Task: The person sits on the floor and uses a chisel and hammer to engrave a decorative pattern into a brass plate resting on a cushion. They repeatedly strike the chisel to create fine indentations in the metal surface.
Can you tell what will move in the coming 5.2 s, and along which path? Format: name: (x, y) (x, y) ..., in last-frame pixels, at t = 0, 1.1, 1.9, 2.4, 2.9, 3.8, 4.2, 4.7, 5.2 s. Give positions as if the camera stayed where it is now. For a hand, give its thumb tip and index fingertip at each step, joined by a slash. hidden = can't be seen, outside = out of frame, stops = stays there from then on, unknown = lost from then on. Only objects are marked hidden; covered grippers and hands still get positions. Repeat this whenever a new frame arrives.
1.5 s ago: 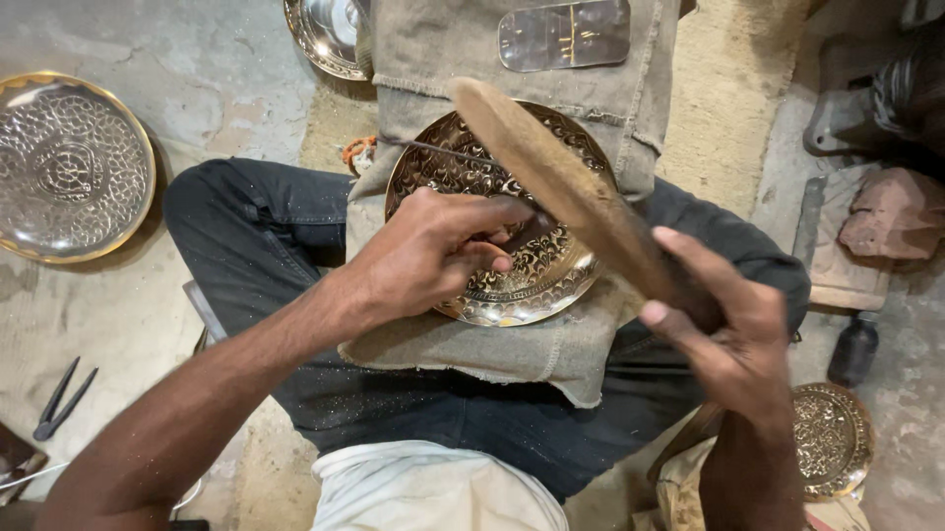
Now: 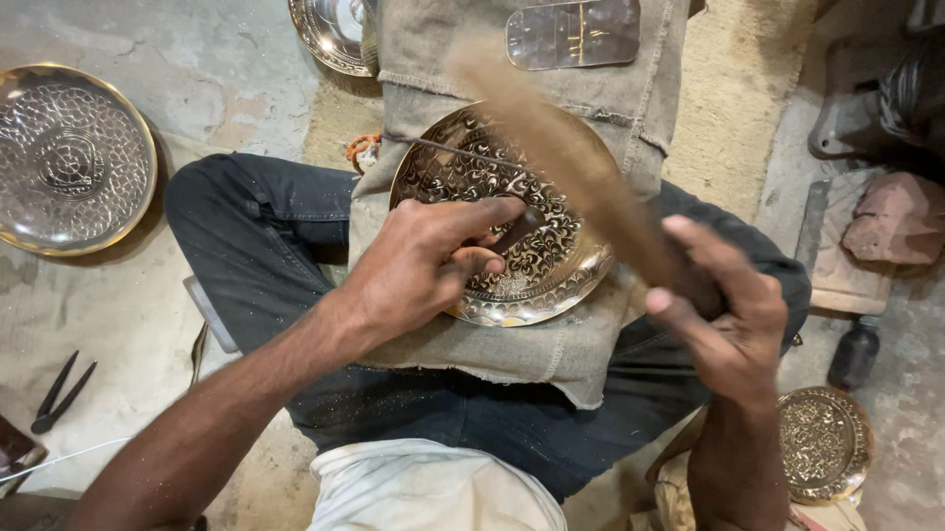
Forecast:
long wooden mallet stick: (588, 177) (735, 130) (574, 209) (585, 202) (597, 204) (623, 175) (642, 191) (580, 215) (634, 181)
left hand: (485, 248)/(524, 201) (494, 246)/(535, 212) (491, 244)/(530, 227) (495, 244)/(535, 216) (479, 249)/(533, 218) (495, 256)/(523, 208) (470, 249)/(516, 209) (482, 251)/(518, 214) (486, 259)/(510, 206)
right hand: (647, 292)/(678, 226) (670, 290)/(726, 230) (631, 302)/(669, 231) (647, 313)/(684, 255) (623, 331)/(656, 266) (633, 300)/(683, 224) (646, 318)/(692, 245) (640, 330)/(676, 261) (623, 326)/(652, 248)

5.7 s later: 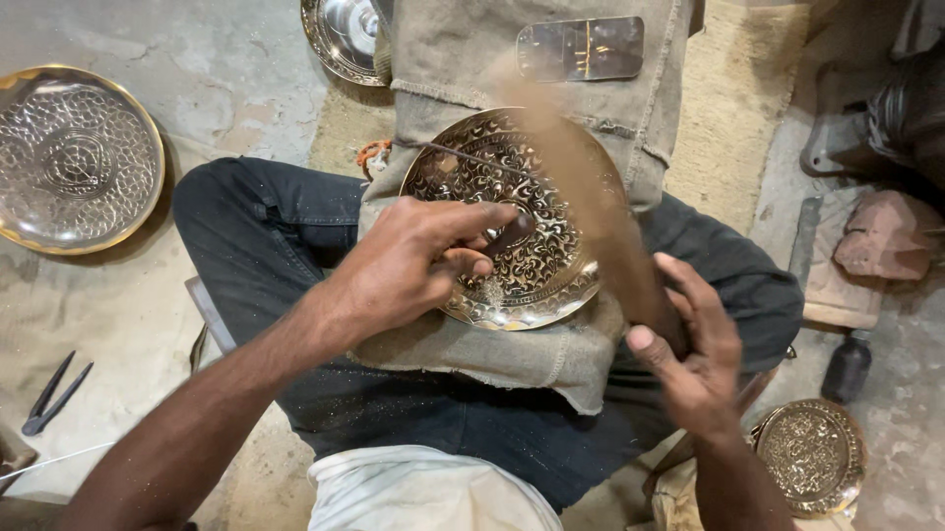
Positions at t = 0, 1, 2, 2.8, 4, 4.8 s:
long wooden mallet stick: (594, 207) (640, 186) (745, 163) (615, 204) (714, 148) (797, 162)
small metal chisel: (505, 239) (510, 227) (542, 236) stops
left hand: (484, 258)/(522, 208) (502, 247)/(533, 206) (515, 249)/(557, 210) (523, 246)/(567, 213) stops
right hand: (633, 332)/(666, 261) (645, 327)/(706, 265) (673, 308)/(740, 249) (654, 320)/(718, 264) (666, 304)/(739, 248) (690, 327)/(746, 270)

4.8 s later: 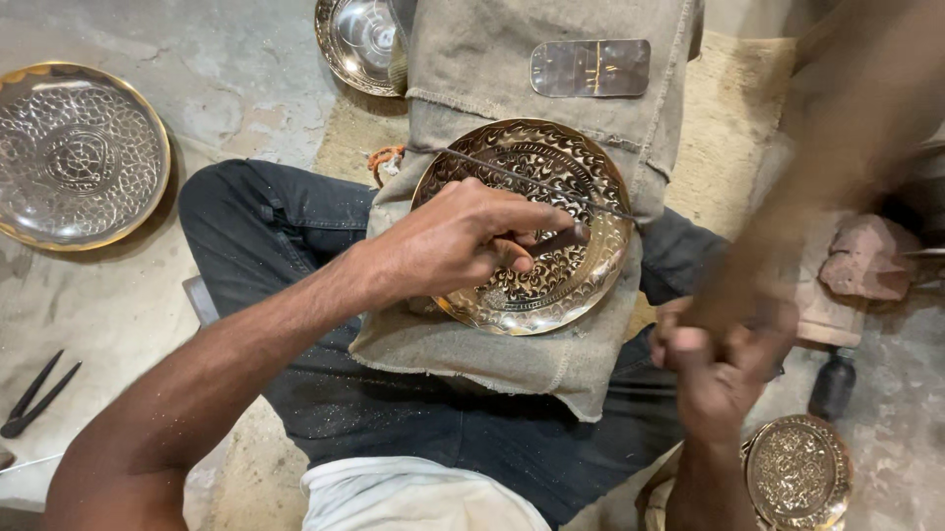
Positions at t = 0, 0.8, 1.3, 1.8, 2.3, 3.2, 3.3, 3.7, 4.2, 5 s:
long wooden mallet stick: (797, 177) (804, 165) (646, 208) (688, 182) (623, 212) (619, 217) (632, 208) (625, 136) (647, 134) (618, 149)
small metal chisel: (549, 245) (551, 229) (553, 228) (555, 228) (555, 229) (554, 232) (554, 232) (489, 185) (493, 232) (515, 237)
left hand: (526, 251)/(573, 224) (528, 231)/(575, 192) (520, 230)/(578, 192) (533, 235)/(578, 200) (533, 231)/(578, 200) (536, 242)/(582, 210) (526, 238)/(579, 214) (486, 210)/(506, 138) (501, 264)/(510, 200) (496, 256)/(525, 208)
right hand: (695, 334)/(748, 280) (710, 309)/(777, 258) (658, 318)/(702, 251) (668, 324)/(726, 269) (653, 331)/(705, 275) (640, 332)/(689, 274) (637, 326)/(680, 271) (592, 270)/(642, 238) (637, 252)/(681, 209) (665, 267)/(702, 188)

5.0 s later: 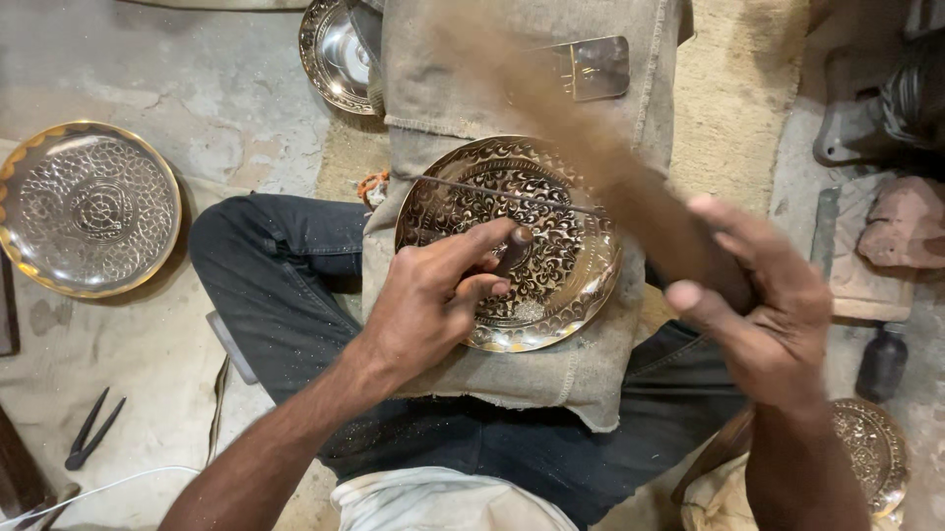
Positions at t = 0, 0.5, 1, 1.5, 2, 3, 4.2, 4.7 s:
long wooden mallet stick: (602, 159) (593, 174) (579, 212) (566, 239) (575, 225) (604, 135) (539, 223) (556, 234)
left hand: (492, 276)/(515, 225) (496, 277)/(520, 224) (493, 277)/(516, 226) (496, 279)/(516, 254) (492, 276)/(505, 223) (487, 271)/(506, 216) (487, 268)/(505, 244) (491, 272)/(512, 236)
right hand: (663, 280)/(696, 192) (654, 321)/(660, 247) (655, 322)/(675, 245) (652, 331)/(662, 253) (653, 336)/(672, 260) (665, 265)/(686, 191) (634, 306)/(647, 231) (636, 324)/(659, 247)

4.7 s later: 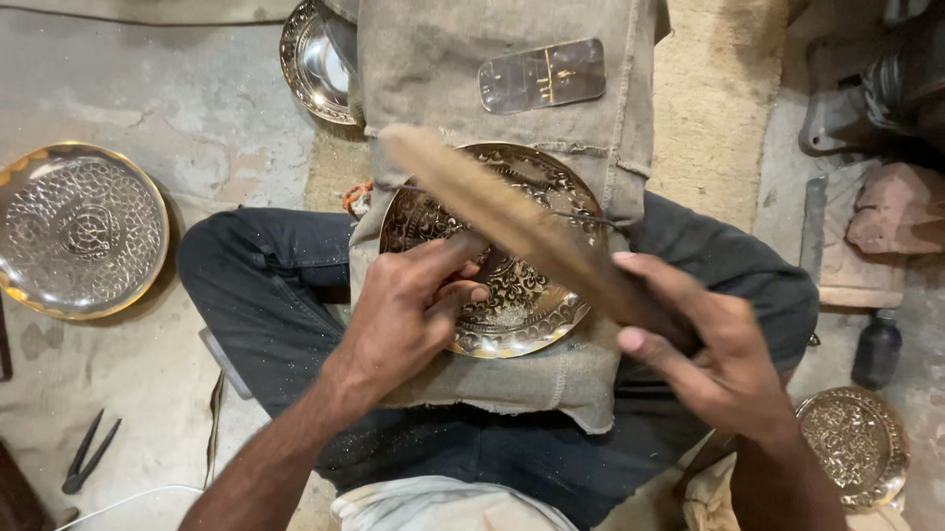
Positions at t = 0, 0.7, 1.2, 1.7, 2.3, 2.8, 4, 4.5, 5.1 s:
long wooden mallet stick: (540, 240) (568, 237) (568, 259) (635, 191) (612, 207) (560, 252) (605, 132) (564, 163) (533, 183)
small metal chisel: (486, 268) (493, 265) (492, 269) (499, 265) (498, 267) (498, 269) (454, 270) (478, 270) (475, 264)
left hand: (477, 281)/(497, 244) (481, 287)/(501, 236) (483, 287)/(504, 244) (480, 288)/(508, 240) (472, 287)/(507, 239) (472, 282)/(513, 251) (468, 299)/(457, 235) (481, 295)/(478, 242) (475, 288)/(472, 235)
right hand: (625, 328)/(644, 250) (639, 349)/(655, 278) (639, 356)/(662, 283) (632, 353)/(660, 288) (638, 343)/(680, 268) (626, 361)/(650, 293) (595, 254)/(636, 200) (638, 281)/(648, 207) (629, 261)/(615, 176)

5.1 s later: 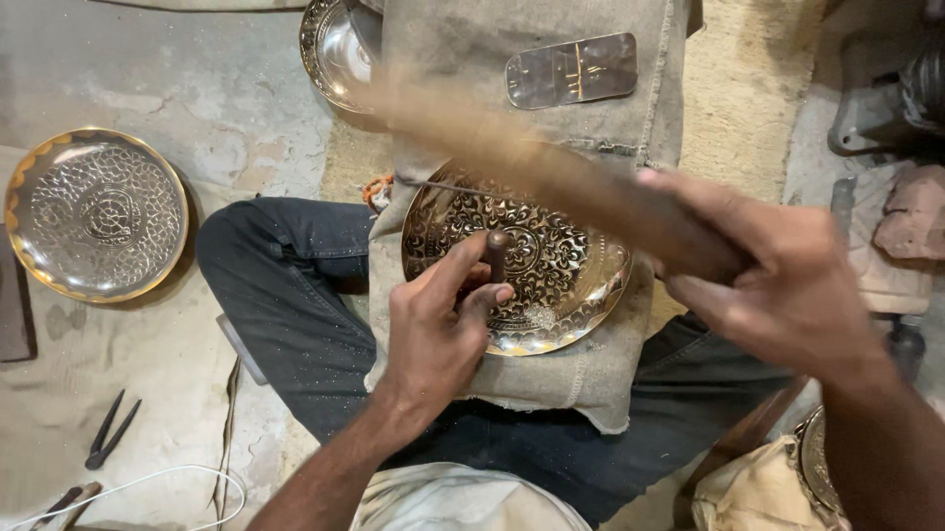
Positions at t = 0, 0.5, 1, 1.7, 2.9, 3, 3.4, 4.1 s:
long wooden mallet stick: (558, 180) (559, 175) (547, 212) (630, 133) (544, 232) (568, 233) (690, 147) (577, 225)
small metal chisel: (496, 261) (501, 261) (503, 260) (506, 259) (509, 271) (508, 266) (520, 257) (520, 261)
left hand: (494, 285)/(494, 231) (486, 285)/(491, 235) (498, 275)/(505, 240) (490, 283)/(501, 233) (496, 284)/(507, 271) (492, 269)/(516, 259) (507, 280)/(527, 229) (497, 280)/(525, 235)
right hand: (654, 262)/(644, 175) (677, 256)/(661, 176) (674, 266)/(641, 194) (685, 282)/(663, 198) (678, 327)/(657, 224) (680, 322)/(680, 226) (706, 278)/(764, 206) (662, 308)/(688, 225)

